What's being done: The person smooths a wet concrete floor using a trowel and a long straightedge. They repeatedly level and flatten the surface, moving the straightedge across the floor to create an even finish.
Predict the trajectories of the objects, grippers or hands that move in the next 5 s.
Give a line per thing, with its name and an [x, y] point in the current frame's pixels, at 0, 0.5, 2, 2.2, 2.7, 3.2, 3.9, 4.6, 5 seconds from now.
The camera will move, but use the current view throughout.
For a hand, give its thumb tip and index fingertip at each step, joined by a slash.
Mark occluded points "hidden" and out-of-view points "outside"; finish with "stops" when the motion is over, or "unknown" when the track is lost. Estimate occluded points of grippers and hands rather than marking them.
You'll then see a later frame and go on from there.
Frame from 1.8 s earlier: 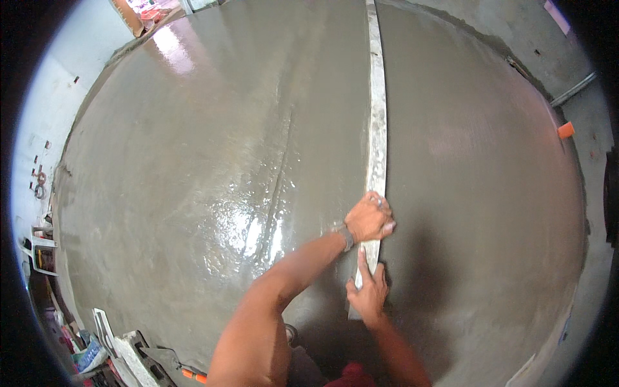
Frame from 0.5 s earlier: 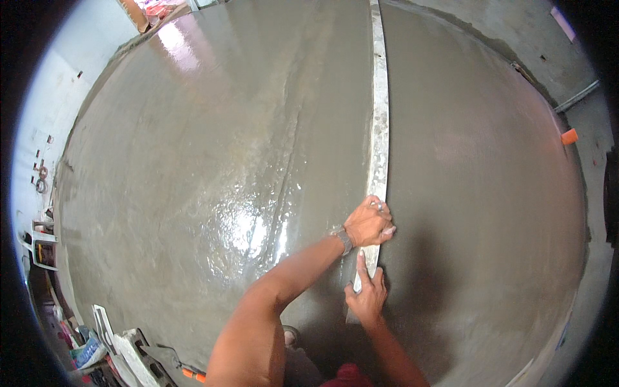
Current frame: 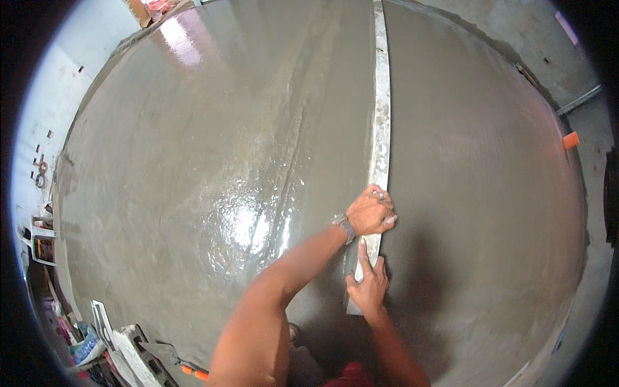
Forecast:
long metal straightedge: [382, 141] [381, 142] [368, 131] [371, 147] [365, 136] [359, 132] [357, 138] [351, 139] [345, 134]
left hand: [394, 222]/[387, 219] [393, 222]/[385, 219] [384, 216]/[377, 209] [384, 233]/[378, 228] [380, 224]/[374, 219] [376, 216]/[369, 213] [373, 222]/[367, 218] [367, 224]/[361, 220] [363, 218]/[357, 215]
right hand: [350, 278]/[364, 243] [351, 280]/[363, 245] [341, 273]/[354, 237] [340, 288]/[352, 254] [338, 283]/[350, 248] [335, 275]/[347, 238] [330, 279]/[341, 244] [325, 281]/[335, 245] [320, 276]/[330, 240]

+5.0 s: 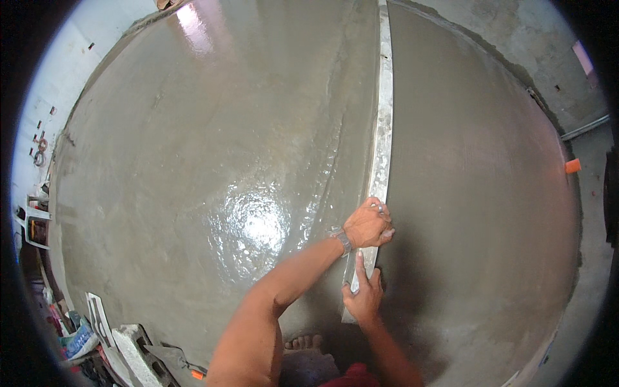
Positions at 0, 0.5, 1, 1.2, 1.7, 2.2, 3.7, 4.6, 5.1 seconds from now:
long metal straightedge: [382, 148] [380, 146] [371, 136] [373, 145] [367, 140] [359, 138] [346, 141] [341, 165] [339, 168]
left hand: [392, 230]/[385, 227] [389, 228]/[381, 225] [383, 219]/[376, 216] [384, 227]/[375, 224] [379, 224]/[372, 221] [372, 221]/[365, 217] [359, 224]/[354, 221] [266, 299]/[259, 296] [246, 364]/[242, 365]
right hand: [347, 283]/[360, 250] [344, 282]/[358, 247] [340, 273]/[353, 238] [339, 284]/[351, 250] [335, 279]/[348, 244] [328, 277]/[340, 242] [313, 284]/[325, 247] [307, 267]/[323, 238] [298, 262]/[316, 230]

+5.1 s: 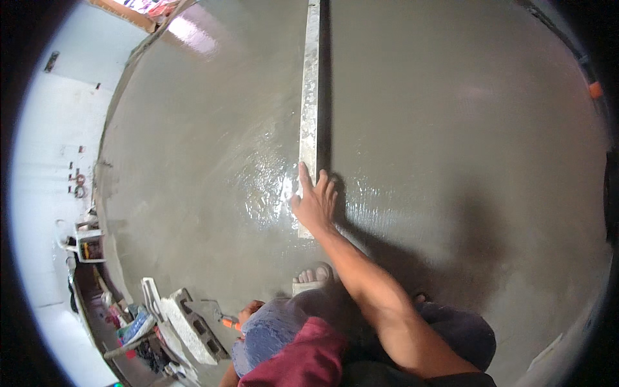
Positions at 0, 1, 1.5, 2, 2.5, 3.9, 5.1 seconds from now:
long metal straightedge: [309, 106] [308, 83] [313, 68] [318, 109] [320, 114] [318, 110] [319, 105]
orange-handled pointed trowel: [220, 313] [220, 313] [230, 317] [207, 249] [247, 231] [233, 190] [245, 186]
left hand: [265, 305]/[262, 306] [252, 264]/[251, 264] [250, 327]/[246, 336] [203, 265]/[201, 258] [242, 231]/[242, 224] [225, 185]/[226, 184] [233, 183]/[238, 184]
right hand: [294, 196]/[302, 164] [320, 178]/[329, 152] [342, 155]/[352, 143] [325, 162]/[334, 152] [323, 163]/[331, 153] stops

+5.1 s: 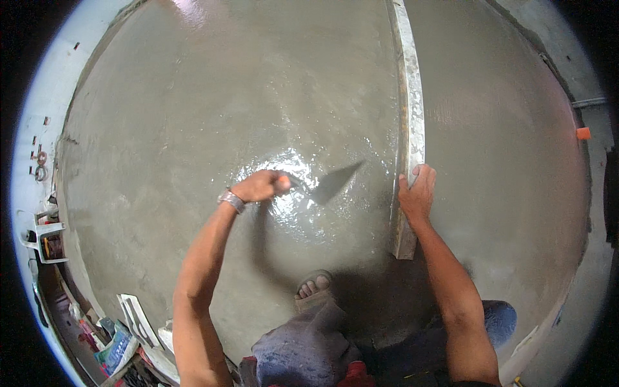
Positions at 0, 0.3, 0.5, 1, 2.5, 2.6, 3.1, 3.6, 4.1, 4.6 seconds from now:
long metal straightedge: [414, 116] [413, 111] [412, 110] [413, 106] [411, 90] [412, 91] [411, 95] [413, 94] [412, 91] [415, 83]
orange-handled pointed trowel: [307, 191] [218, 146] [242, 153] [319, 177] [244, 183] [260, 180] [355, 148] [243, 72] [360, 96] [171, 112]
left hand: [289, 185]/[284, 185] [205, 147]/[206, 152] [231, 151]/[231, 155] [304, 172]/[297, 174] [231, 178]/[232, 176] [247, 177]/[246, 176] [341, 141]/[332, 142] [235, 79]/[234, 88] [347, 92]/[334, 103] [161, 125]/[164, 133]

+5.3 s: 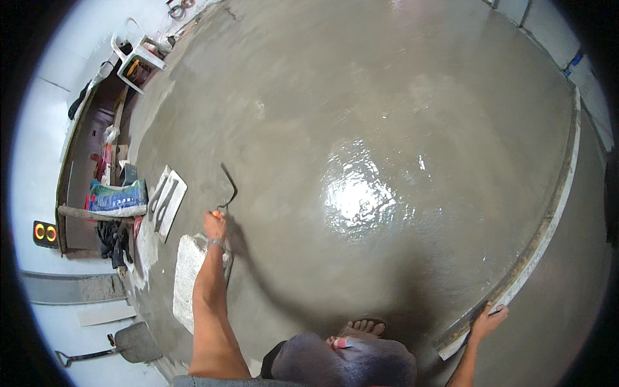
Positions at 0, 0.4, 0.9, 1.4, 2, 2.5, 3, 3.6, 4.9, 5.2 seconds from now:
long metal straightedge: [551, 223] [543, 233] [544, 238] [541, 236] [543, 241] [541, 238] [541, 234] stops
orange-handled pointed trowel: [227, 202] [216, 214] [219, 218] stops
left hand: [222, 214]/[212, 213] [200, 225]/[198, 217] [373, 263]/[376, 235] [442, 355]/[451, 349] [441, 356]/[449, 357] [447, 356]/[451, 350] [439, 356]/[443, 353] [447, 352]/[450, 346] [445, 351]/[448, 347] [444, 354]/[445, 349]
right hand: [491, 305]/[499, 309] [483, 303]/[497, 304] [505, 279]/[526, 278] [511, 263]/[535, 252] [513, 267]/[538, 254] [513, 263]/[537, 250] [508, 265]/[533, 251] [510, 259]/[537, 245] stops

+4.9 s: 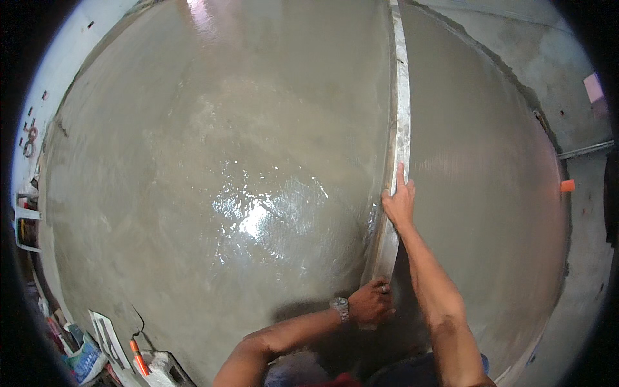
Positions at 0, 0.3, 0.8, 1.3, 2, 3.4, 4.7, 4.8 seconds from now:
left hand: [388, 313]/[388, 307] [388, 318]/[386, 312] [386, 314]/[385, 308] [375, 319]/[384, 313] [376, 318]/[381, 313] [378, 319]/[381, 313] [379, 318]/[374, 310] [379, 315]/[378, 308]

